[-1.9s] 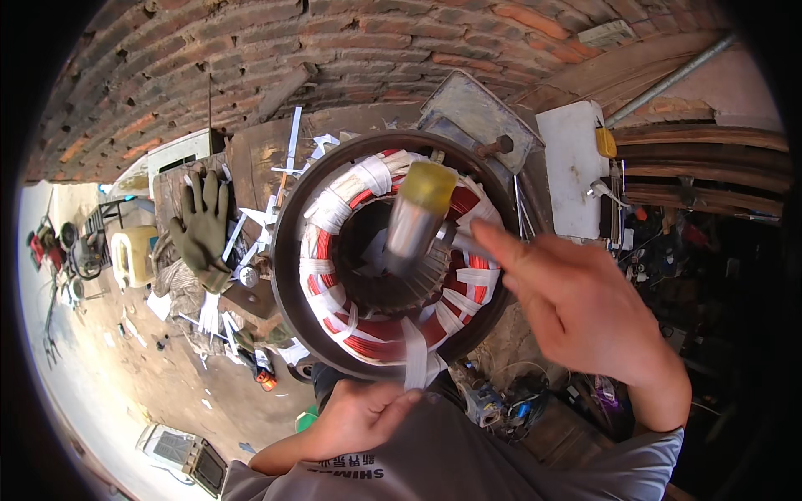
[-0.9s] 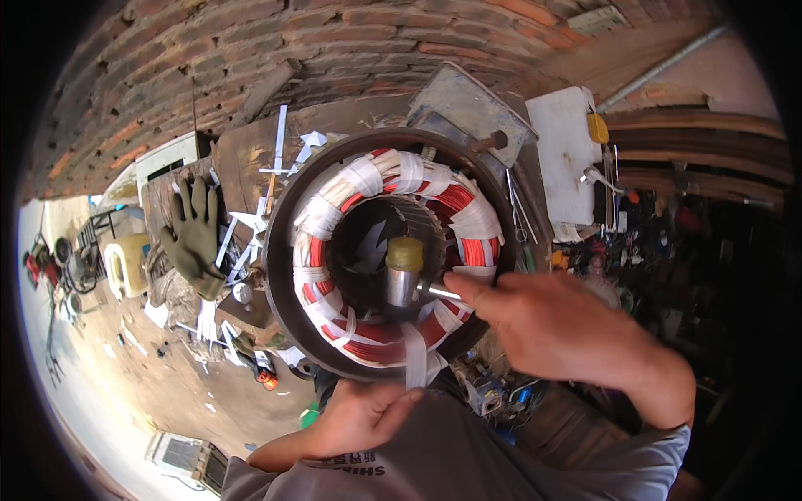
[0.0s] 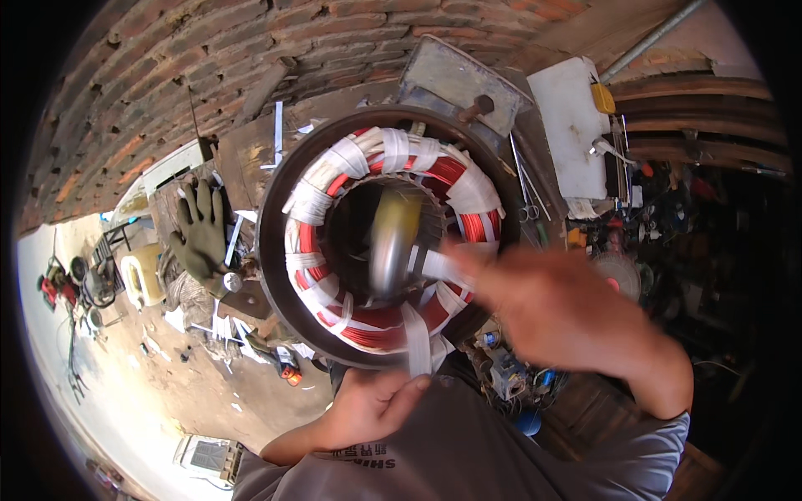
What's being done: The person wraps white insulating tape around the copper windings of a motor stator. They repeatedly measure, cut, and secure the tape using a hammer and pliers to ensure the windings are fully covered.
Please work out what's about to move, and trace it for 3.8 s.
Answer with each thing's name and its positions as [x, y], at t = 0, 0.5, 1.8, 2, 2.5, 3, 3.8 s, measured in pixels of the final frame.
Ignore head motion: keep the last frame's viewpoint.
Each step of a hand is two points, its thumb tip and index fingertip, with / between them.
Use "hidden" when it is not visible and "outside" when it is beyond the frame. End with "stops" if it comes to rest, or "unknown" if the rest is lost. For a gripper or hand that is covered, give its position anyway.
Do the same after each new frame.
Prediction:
yellow-faced metal mallet: [416, 259] [416, 253] [408, 292] [413, 295] [537, 199] [516, 197] [516, 197]
white insulating tape strip: [419, 344] [419, 346] [408, 359] [406, 357] [405, 350] [400, 345] [416, 345]
left hand: [424, 385]/[419, 391] [422, 386]/[422, 387] [415, 390]/[415, 388] [410, 389]/[410, 389] [414, 392]/[421, 398] [408, 375]/[423, 385] [381, 344]/[427, 322]
right hand: [495, 286]/[457, 240] [498, 311]/[469, 264] [477, 405]/[457, 321] [483, 404]/[457, 329] [533, 241]/[538, 212] [515, 262]/[510, 246] [424, 361]/[423, 370]

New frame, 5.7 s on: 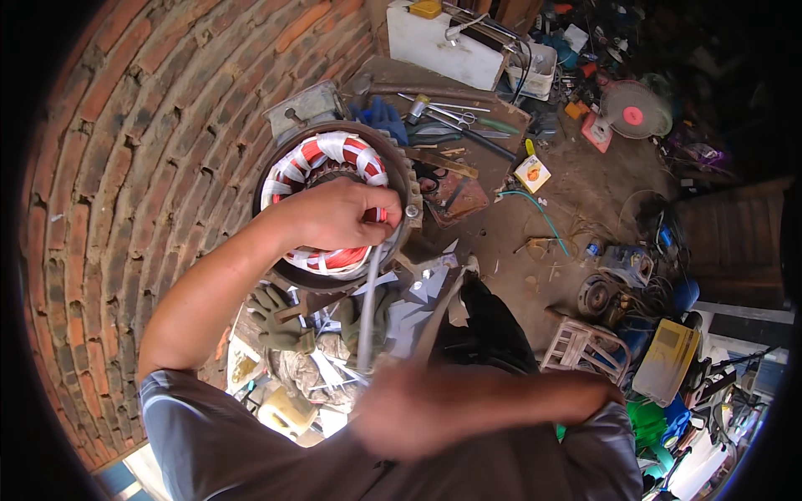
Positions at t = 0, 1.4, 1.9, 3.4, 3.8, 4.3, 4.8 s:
white insulating tape strip: [368, 307] [340, 297] [431, 260] [392, 152] [423, 170] [475, 206] [531, 152]
motor stator with red windings: [332, 200] [332, 200] [332, 200] [327, 223] [314, 220] stops
left hand: [382, 236]/[385, 225] [368, 231]/[350, 226] [244, 236]/[237, 221] [392, 328]/[348, 320] [435, 323]/[416, 310] [460, 187]/[466, 173] [525, 284]/[529, 283]
right hand: [376, 398]/[389, 387] [326, 344]/[345, 346] [445, 277]/[459, 267] [401, 119]/[417, 139] [466, 132]/[468, 135] [554, 209]/[550, 198] [509, 6]/[494, 11]

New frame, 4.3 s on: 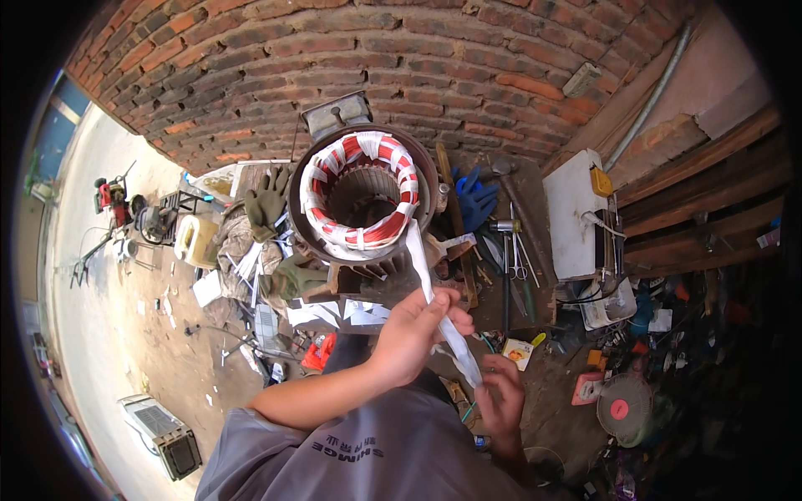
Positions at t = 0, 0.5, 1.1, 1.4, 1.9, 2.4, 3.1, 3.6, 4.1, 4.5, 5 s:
white insulating tape strip: [441, 319] [499, 341] [426, 292] [440, 302] [476, 235] [443, 230] [434, 242] [417, 245] [426, 241] [417, 242] [424, 249]
thin red threading wire: hidden hidden hidden [416, 325] [446, 254] [425, 247] [403, 266] [406, 258] [407, 260] [407, 255] [433, 251]
left hand: [446, 299]/[463, 298] [390, 389]/[395, 392] [420, 340]/[407, 330] [395, 336]/[394, 321] [388, 332]/[391, 320] [388, 331]/[388, 324] [390, 333]/[392, 325] [398, 336]/[399, 327] [400, 339]/[400, 331] [406, 341]/[405, 330] [393, 249]/[399, 233]
right hand: [476, 387]/[484, 379] [626, 256]/[609, 247] [414, 351]/[418, 292] [446, 327]/[449, 317] [489, 246]/[488, 233] [444, 239]/[450, 237] [437, 253]/[441, 253] [430, 258]/[436, 252] [434, 250]/[440, 246] [431, 256]/[446, 255] [433, 272]/[441, 250]

